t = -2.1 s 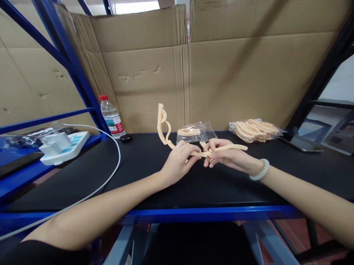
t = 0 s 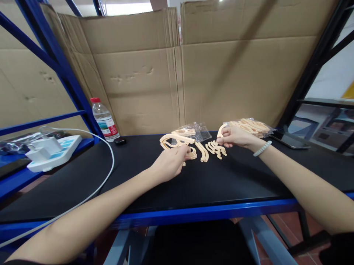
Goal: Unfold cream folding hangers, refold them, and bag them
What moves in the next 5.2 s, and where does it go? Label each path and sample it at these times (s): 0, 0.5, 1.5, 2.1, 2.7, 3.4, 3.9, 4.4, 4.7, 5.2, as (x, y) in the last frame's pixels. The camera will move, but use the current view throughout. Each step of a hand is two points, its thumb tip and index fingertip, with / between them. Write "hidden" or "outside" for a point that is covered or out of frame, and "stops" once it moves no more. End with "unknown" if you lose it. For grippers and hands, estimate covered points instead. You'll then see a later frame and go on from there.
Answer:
cream folding hanger: (177, 141) (180, 143) (187, 145) (192, 140) (176, 141) (183, 151) (183, 151) (163, 136) (165, 138) (166, 138)
left hand: (182, 156)/(188, 154) (186, 159)/(192, 156) (196, 162)/(198, 158) (189, 149)/(182, 132) (187, 145)/(182, 146) (193, 152)/(192, 154) (195, 152)/(193, 158) (179, 136)/(177, 142) (181, 138)/(179, 144) (182, 139)/(181, 145)
right hand: (216, 143)/(221, 143) (215, 147)/(216, 149) (197, 162)/(195, 160) (208, 139)/(204, 143) (204, 147)/(205, 148) (199, 155)/(200, 158) (204, 154)/(200, 164) (210, 143)/(208, 144) (210, 153)/(207, 156) (210, 155)/(206, 162)

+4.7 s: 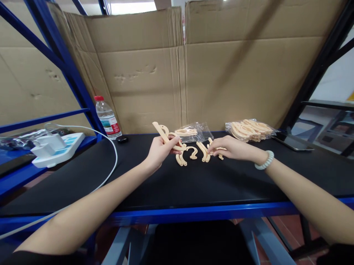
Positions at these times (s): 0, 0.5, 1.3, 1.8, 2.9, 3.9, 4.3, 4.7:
cream folding hanger: (167, 137) (168, 137) (173, 140) (192, 155) (194, 151) (185, 169) (180, 174) (161, 188)
left hand: (183, 137)/(181, 143) (185, 138)/(183, 144) (187, 141)/(181, 142) (200, 165)/(195, 155) (192, 151)/(191, 144) (191, 156)/(192, 153) (188, 159)/(190, 161) (189, 159)/(191, 160)
right hand: (212, 152)/(209, 156) (212, 155)/(208, 162) (209, 151)/(205, 153) (197, 157)/(198, 157) (199, 150)/(197, 144) (198, 154)/(198, 163) (198, 159)/(200, 168) (198, 160)/(201, 169)

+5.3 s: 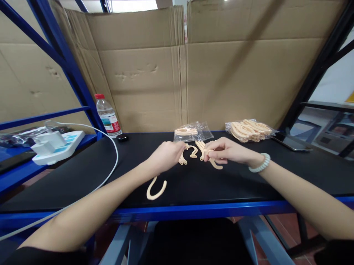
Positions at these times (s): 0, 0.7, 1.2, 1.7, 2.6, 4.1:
cream folding hanger: (157, 183) (166, 171) (181, 144) (184, 148) (175, 143) (176, 158)
left hand: (185, 147)/(183, 152) (179, 138)/(177, 144) (175, 128)/(168, 130) (179, 136)/(176, 130) (188, 159)/(192, 162) (178, 164)/(179, 161)
right hand: (207, 154)/(206, 160) (223, 144)/(218, 146) (202, 151)/(197, 141) (197, 158)/(197, 154) (195, 162)/(199, 160) (195, 148)/(195, 150)

